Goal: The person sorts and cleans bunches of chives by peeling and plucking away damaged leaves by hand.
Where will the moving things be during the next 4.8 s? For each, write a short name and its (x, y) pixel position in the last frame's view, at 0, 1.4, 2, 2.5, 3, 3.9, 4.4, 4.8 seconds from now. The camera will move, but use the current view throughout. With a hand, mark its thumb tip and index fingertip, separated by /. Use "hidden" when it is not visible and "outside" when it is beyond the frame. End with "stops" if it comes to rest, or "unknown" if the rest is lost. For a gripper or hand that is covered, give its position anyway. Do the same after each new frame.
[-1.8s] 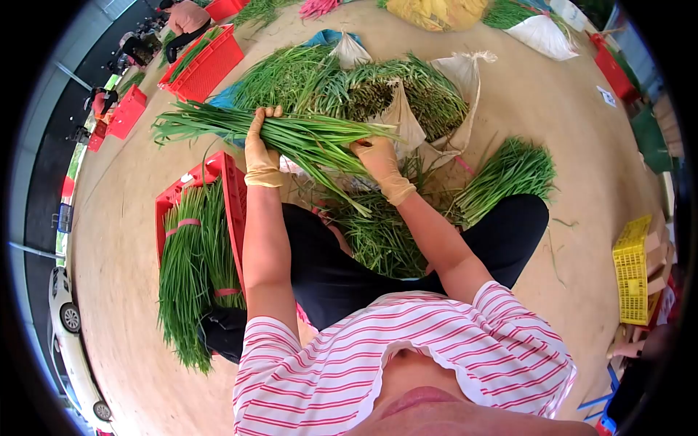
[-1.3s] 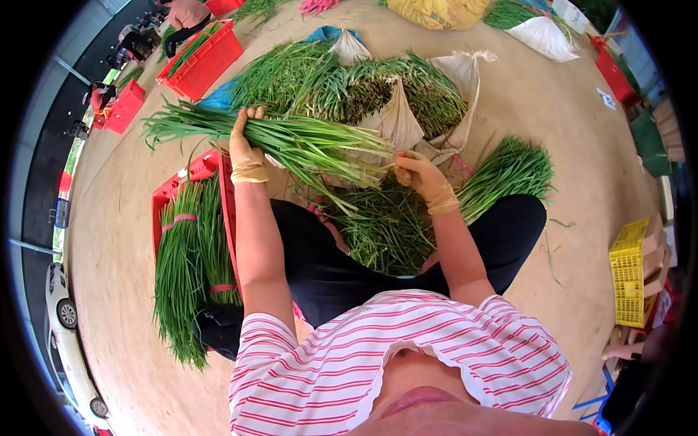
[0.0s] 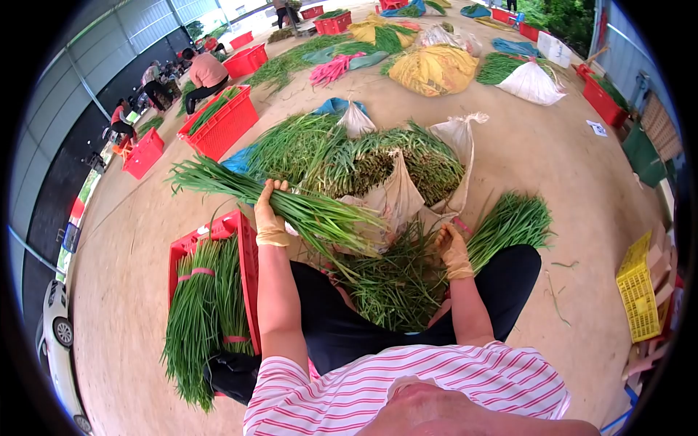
left hand: (270, 183)/(271, 181) (269, 183)/(270, 182) (258, 182)/(262, 181) (272, 180)/(274, 177) (277, 178)/(278, 175) (286, 179)/(287, 174) (267, 179)/(270, 176) (270, 177)/(272, 176)
right hand: (450, 222)/(444, 227) (448, 225)/(441, 230) (410, 220)/(409, 216) (368, 197)/(367, 198) (362, 205)/(363, 204) (360, 200)/(358, 203) (432, 195)/(425, 194) (380, 218)/(386, 211)

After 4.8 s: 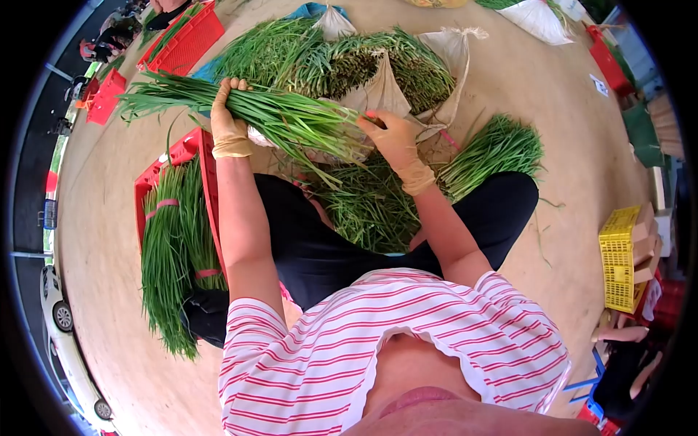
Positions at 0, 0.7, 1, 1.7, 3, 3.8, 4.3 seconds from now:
bunch of green chives: (253, 108) (257, 109) (258, 107) (256, 97) (284, 105) (277, 103) (259, 102)
left hand: (226, 82)/(228, 80) (235, 80)/(235, 77) (235, 80)/(237, 76) (265, 76)/(266, 74) (287, 81)/(293, 75) (278, 80)/(288, 61) (232, 80)/(234, 78)
right hand: (363, 122)/(369, 114) (350, 124)/(355, 121) (360, 125)/(362, 117) (319, 116)/(311, 100) (313, 142)/(304, 118) (319, 130)/(305, 114) (381, 92)/(375, 95)

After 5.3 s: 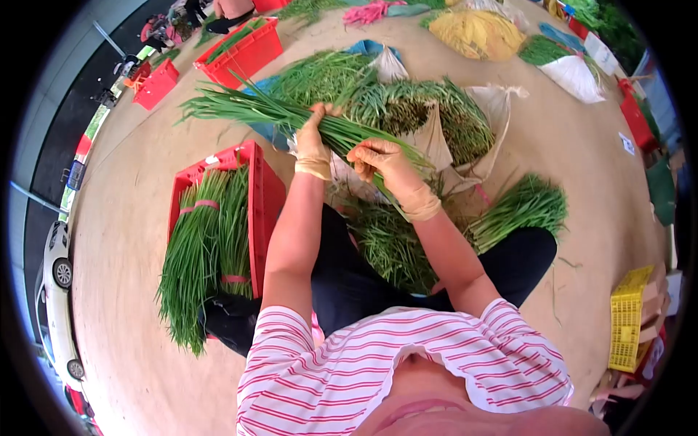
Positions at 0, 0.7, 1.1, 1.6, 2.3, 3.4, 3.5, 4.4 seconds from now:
bunch of green chives: (311, 123) (304, 129) (323, 133) (312, 136) (312, 132) (312, 135) (314, 135) (322, 135)
left hand: (320, 108)/(321, 106) (284, 109)/(288, 107) (298, 106)/(302, 107) (283, 109)/(288, 108) (286, 110)/(291, 108) (281, 114)/(286, 113) (280, 114)/(284, 111) (314, 113)/(315, 112)
right hand: (366, 152)/(358, 158) (437, 160)/(430, 155) (421, 142)/(414, 146) (458, 189)/(457, 190) (449, 156)/(438, 158) (466, 157)/(457, 164) (477, 163)/(466, 164) (436, 179)/(424, 188)

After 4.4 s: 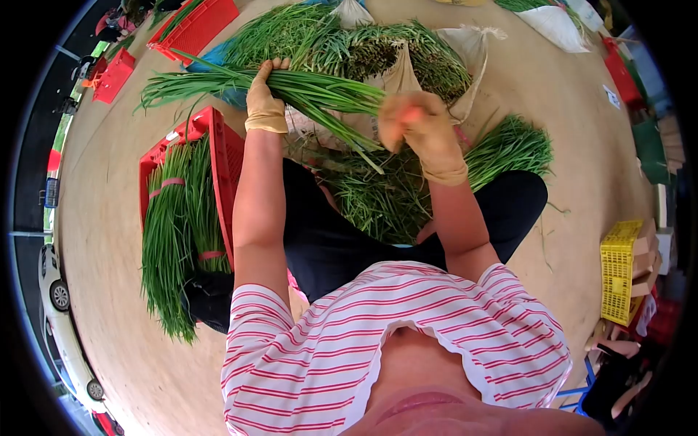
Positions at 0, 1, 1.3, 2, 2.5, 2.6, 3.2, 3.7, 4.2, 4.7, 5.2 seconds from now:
bunch of green chives: (278, 86) (419, 88) (420, 86) (355, 110) (357, 114) (362, 111) (361, 113) (360, 113) (362, 112) (362, 114) (353, 110)
yellowed chive stalk: hidden hidden hidden hidden hidden (351, 107) (379, 101) (449, 130) hidden hidden hidden
left hand: (267, 64)/(268, 63) (422, 53)/(421, 54) (377, 122)/(379, 123) (373, 162)/(380, 155) (375, 165)/(373, 162) (379, 165)/(375, 161) (361, 147)/(377, 149) (372, 154)/(378, 152) (379, 160)/(377, 163) (378, 161)/(377, 163) (357, 154)/(369, 153)
right hand: (408, 114)/(394, 126) (407, 121)/(394, 109) (413, 88)/(398, 79) (373, 133)/(371, 132) (391, 83)/(392, 78) (359, 100)/(357, 94) (385, 104)/(381, 105) (447, 99)/(435, 96) (351, 108)/(351, 100) (419, 59)/(413, 60) (449, 34)/(438, 35)

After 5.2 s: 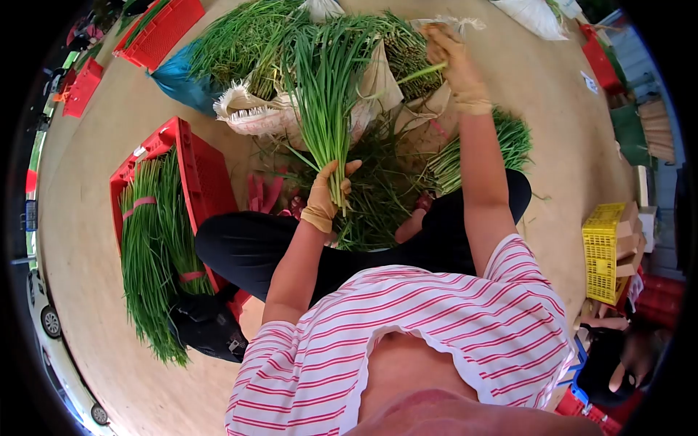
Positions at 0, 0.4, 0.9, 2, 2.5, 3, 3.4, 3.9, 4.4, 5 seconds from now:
bunch of green chives: (327, 114) (332, 116) (331, 120) (323, 118) (335, 122) (346, 77) (332, 115) (329, 115) (332, 118) (327, 121)
left hand: (334, 162)/(347, 159) (331, 164)/(352, 163) (339, 168)/(343, 170) (338, 162)/(345, 157) (347, 170)/(346, 160) (352, 162)/(321, 137) (351, 176)/(354, 167) (340, 168)/(345, 170) (348, 172)/(349, 170) (344, 167)/(351, 168)
right hand: (435, 30)/(422, 31) (352, 102)/(355, 102) (451, 22)/(444, 14) (361, 93)/(361, 94) (344, 168)/(343, 156) (333, 143)/(327, 134) (354, 149)/(371, 156) (340, 118)/(335, 110) (330, 110)/(332, 103) (468, 32)/(464, 30)

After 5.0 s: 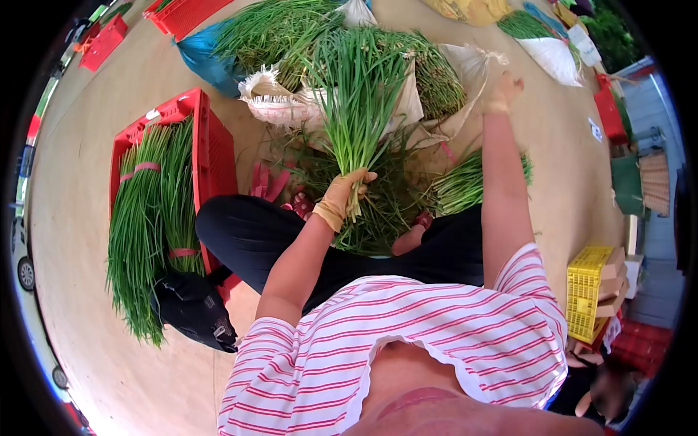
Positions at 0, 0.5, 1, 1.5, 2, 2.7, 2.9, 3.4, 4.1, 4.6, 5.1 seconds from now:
bunch of green chives: (354, 122) (382, 130) (348, 149) (348, 130) (333, 135) (321, 142) (320, 119) (353, 130) (371, 137) (379, 137) (341, 115)
left hand: (363, 169)/(368, 172) (396, 192)/(405, 190) (351, 133)/(356, 131) (368, 144)/(366, 137) (355, 135)/(354, 126) (329, 127)/(330, 115) (341, 133)/(349, 122) (371, 156)/(375, 152) (382, 169)/(387, 166) (386, 172)/(391, 170) (334, 76)/(340, 86)
right hand: (499, 66)/(494, 64) (380, 152)/(361, 139) (377, 179)/(376, 148) (376, 144)/(375, 128) (415, 123)/(407, 127) (393, 169)/(401, 143) (351, 200)/(364, 163) (444, 98)/(439, 90) (463, 59)/(455, 55) (456, 57)/(447, 57) (366, 161)/(366, 126)

